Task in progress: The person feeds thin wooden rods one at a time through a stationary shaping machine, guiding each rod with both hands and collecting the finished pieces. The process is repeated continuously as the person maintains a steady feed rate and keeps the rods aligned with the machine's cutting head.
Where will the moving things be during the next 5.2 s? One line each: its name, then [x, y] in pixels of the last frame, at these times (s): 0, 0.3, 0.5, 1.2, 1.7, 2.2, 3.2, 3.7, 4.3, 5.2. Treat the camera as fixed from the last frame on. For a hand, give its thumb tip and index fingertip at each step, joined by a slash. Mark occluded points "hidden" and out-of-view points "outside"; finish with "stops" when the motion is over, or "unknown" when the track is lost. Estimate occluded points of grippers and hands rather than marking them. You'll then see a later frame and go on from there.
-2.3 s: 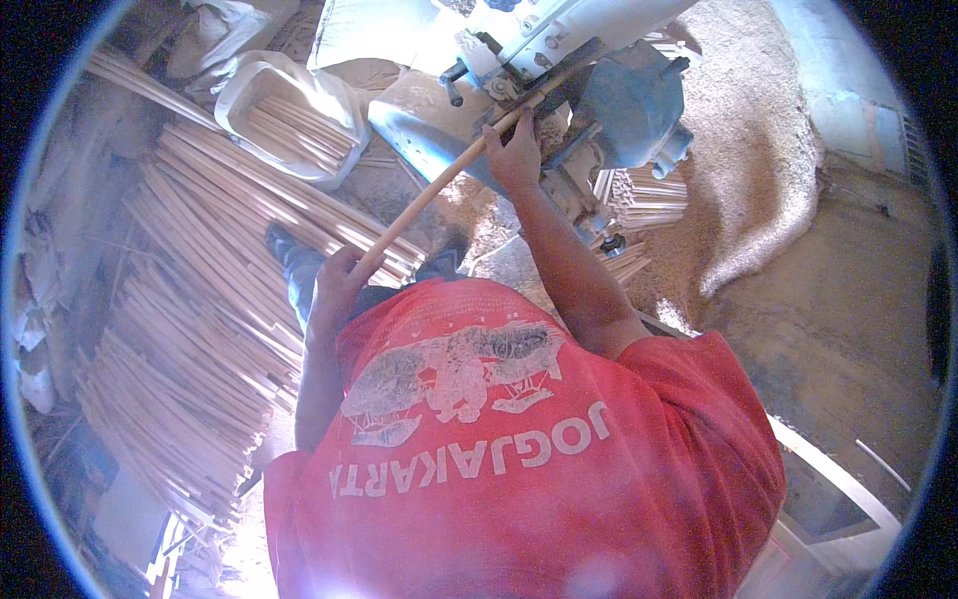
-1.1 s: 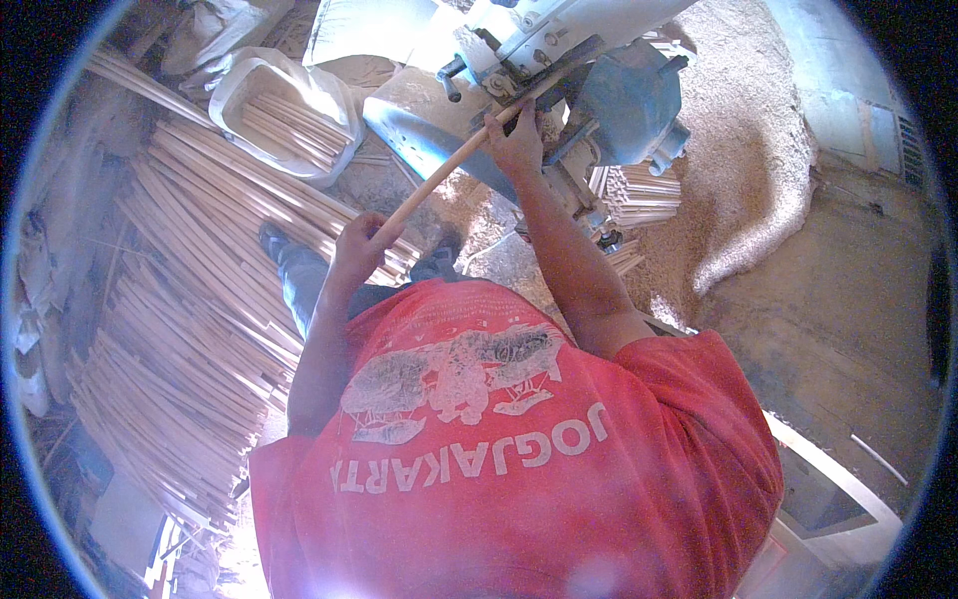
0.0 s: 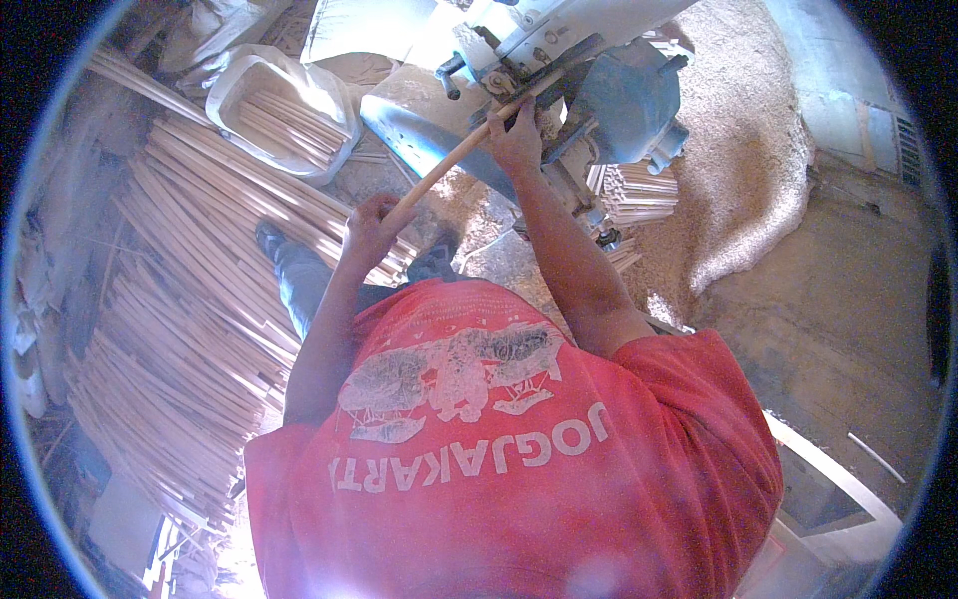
wooden rod: [477, 136] [482, 132] [479, 130] [471, 141] [480, 136] [480, 135] [478, 118] [475, 120] [487, 118] [486, 120]
left hand: [413, 214]/[400, 212] [420, 198]/[409, 197] [402, 179]/[403, 181] [367, 171]/[394, 181] [389, 167]/[417, 181] [377, 161]/[412, 171] [373, 153]/[390, 166] [370, 152]/[382, 164] [316, 161]/[328, 172] [311, 215]/[315, 223]
right hand: [487, 114]/[533, 97] [488, 109]/[533, 94] [485, 104]/[535, 92] [477, 106]/[534, 93] [474, 101]/[525, 89] [474, 99]/[536, 85] [468, 95]/[522, 85] [464, 95]/[529, 86] [472, 90]/[532, 81] [463, 95]/[529, 91]

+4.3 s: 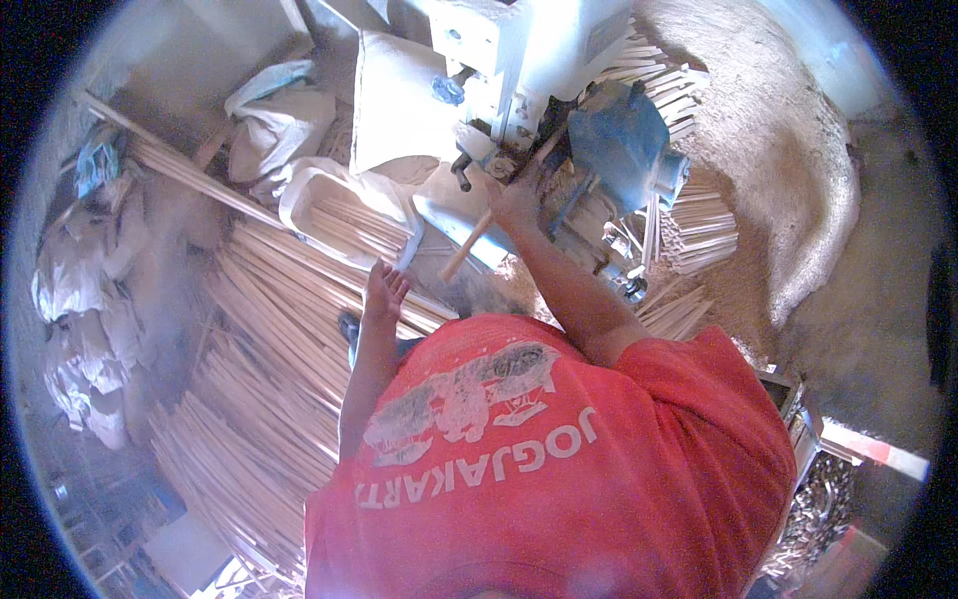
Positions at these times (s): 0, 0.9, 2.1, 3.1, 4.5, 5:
wooden rod: [506, 199] [507, 201] [508, 200] [516, 185] [532, 165] [537, 159]
left hand: [375, 258]/[390, 266] [380, 304]/[386, 311] [401, 324]/[404, 329] stops

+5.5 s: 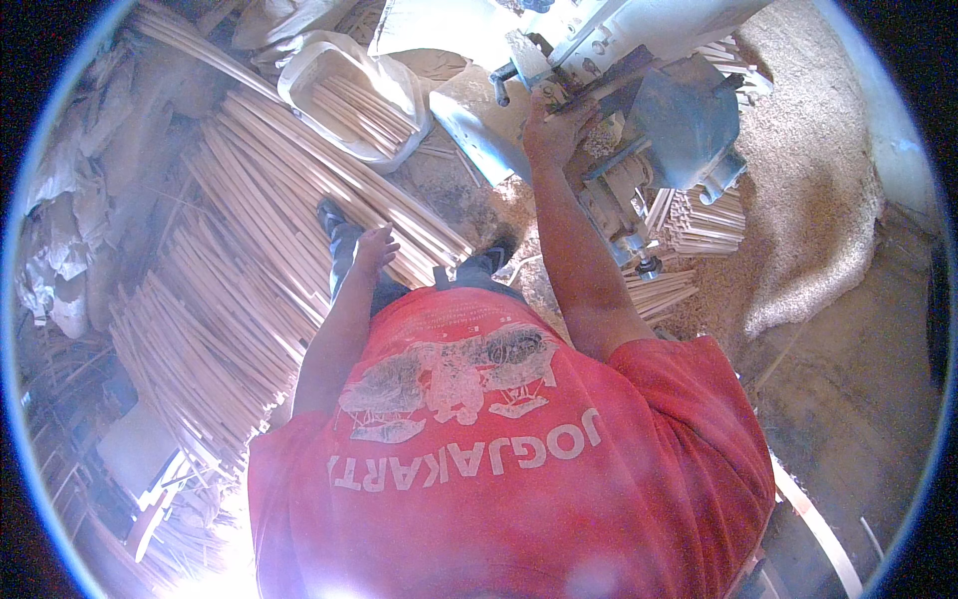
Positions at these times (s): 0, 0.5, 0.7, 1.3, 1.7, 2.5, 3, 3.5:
wooden rod: [593, 94] [597, 92] [599, 91] [603, 88] [605, 86] [612, 85] stops

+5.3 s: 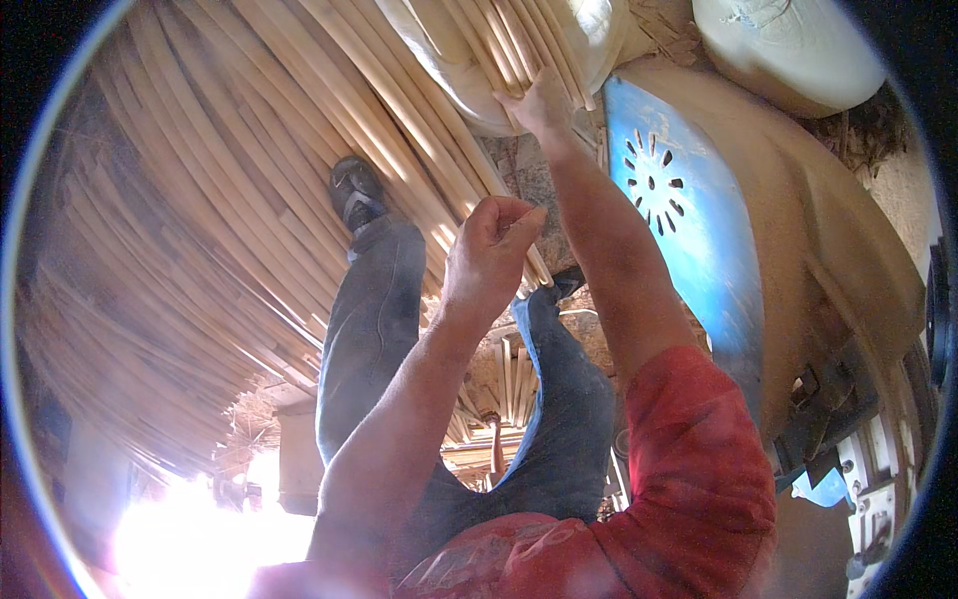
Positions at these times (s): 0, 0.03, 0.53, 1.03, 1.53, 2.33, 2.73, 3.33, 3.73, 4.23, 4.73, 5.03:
bundle of wooden rods: [506, 30] [506, 30] [460, 76] [450, 150] [463, 161] [465, 162] [465, 164] [465, 164] [466, 162] [465, 161] [459, 154] [457, 151]
left hand: [536, 215]/[526, 218] [535, 213]/[526, 217] [487, 187]/[439, 185] [497, 205]/[477, 198] [503, 205]/[484, 197] [503, 202]/[484, 198] [505, 204]/[485, 198] [503, 203]/[484, 196] stops
right hand: [507, 89]/[535, 81] [504, 91]/[533, 81] [458, 189]/[487, 158] [512, 117]/[522, 111] [500, 108]/[528, 94] [475, 103]/[537, 83] [476, 104]/[535, 78] [480, 103]/[538, 71] [485, 100]/[543, 65] [486, 100]/[553, 62] [490, 93]/[556, 53] [497, 90]/[559, 51]

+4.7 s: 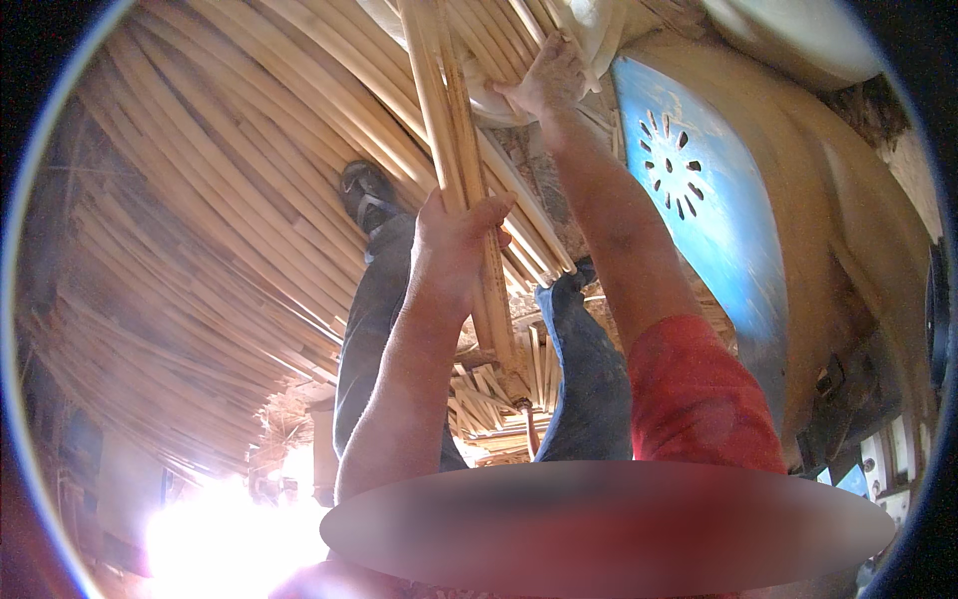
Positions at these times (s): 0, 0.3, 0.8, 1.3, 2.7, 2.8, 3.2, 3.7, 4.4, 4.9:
bundle of wooden rods: [457, 157] [454, 155] [460, 159] [452, 162] [577, 279] [575, 286] [613, 352] outside outside outside
left hand: [506, 199]/[487, 193] [504, 196]/[484, 193] [509, 198]/[490, 193] [505, 205]/[487, 201] [585, 262]/[581, 269] [587, 279]/[578, 284] [629, 382]/[612, 350] unknown
right hand: [493, 83]/[557, 36] [500, 79]/[560, 33] [495, 80]/[530, 39] [444, 90]/[497, 52] [583, 285]/[570, 282] [577, 297]/[569, 287] [609, 415]/[608, 359] outside outside outside

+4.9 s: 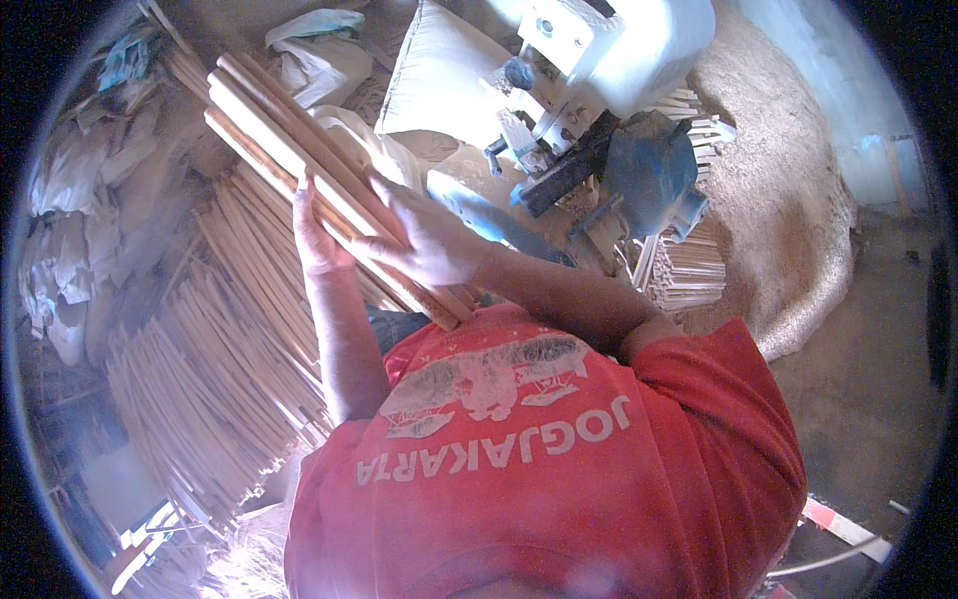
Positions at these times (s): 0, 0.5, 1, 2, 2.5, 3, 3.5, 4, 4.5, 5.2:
bundle of wooden rods: [341, 198] [327, 196] [317, 201] [318, 197] [336, 183] [322, 183] [287, 186] [274, 160] [278, 156] [287, 146]
wooden rod: hidden hidden hidden hidden hidden [369, 142] [526, 150] [514, 241] [516, 217] [534, 194]
left hand: [306, 180]/[327, 157] [289, 183]/[327, 155] [277, 190]/[308, 159] [278, 178]/[311, 153] [306, 168]/[347, 146] [296, 178]/[330, 153] [251, 164]/[289, 139] [236, 130]/[285, 113] [244, 128]/[290, 109] [255, 114]/[301, 101]
right hand: [361, 243]/[375, 162] [433, 183]/[477, 142] [493, 160]/[515, 176] [395, 204]/[408, 202] [374, 221]/[393, 179] [378, 189]/[394, 184] [504, 188]/[494, 192] [503, 254]/[489, 255] [496, 234]/[483, 236] [519, 209]/[502, 213]

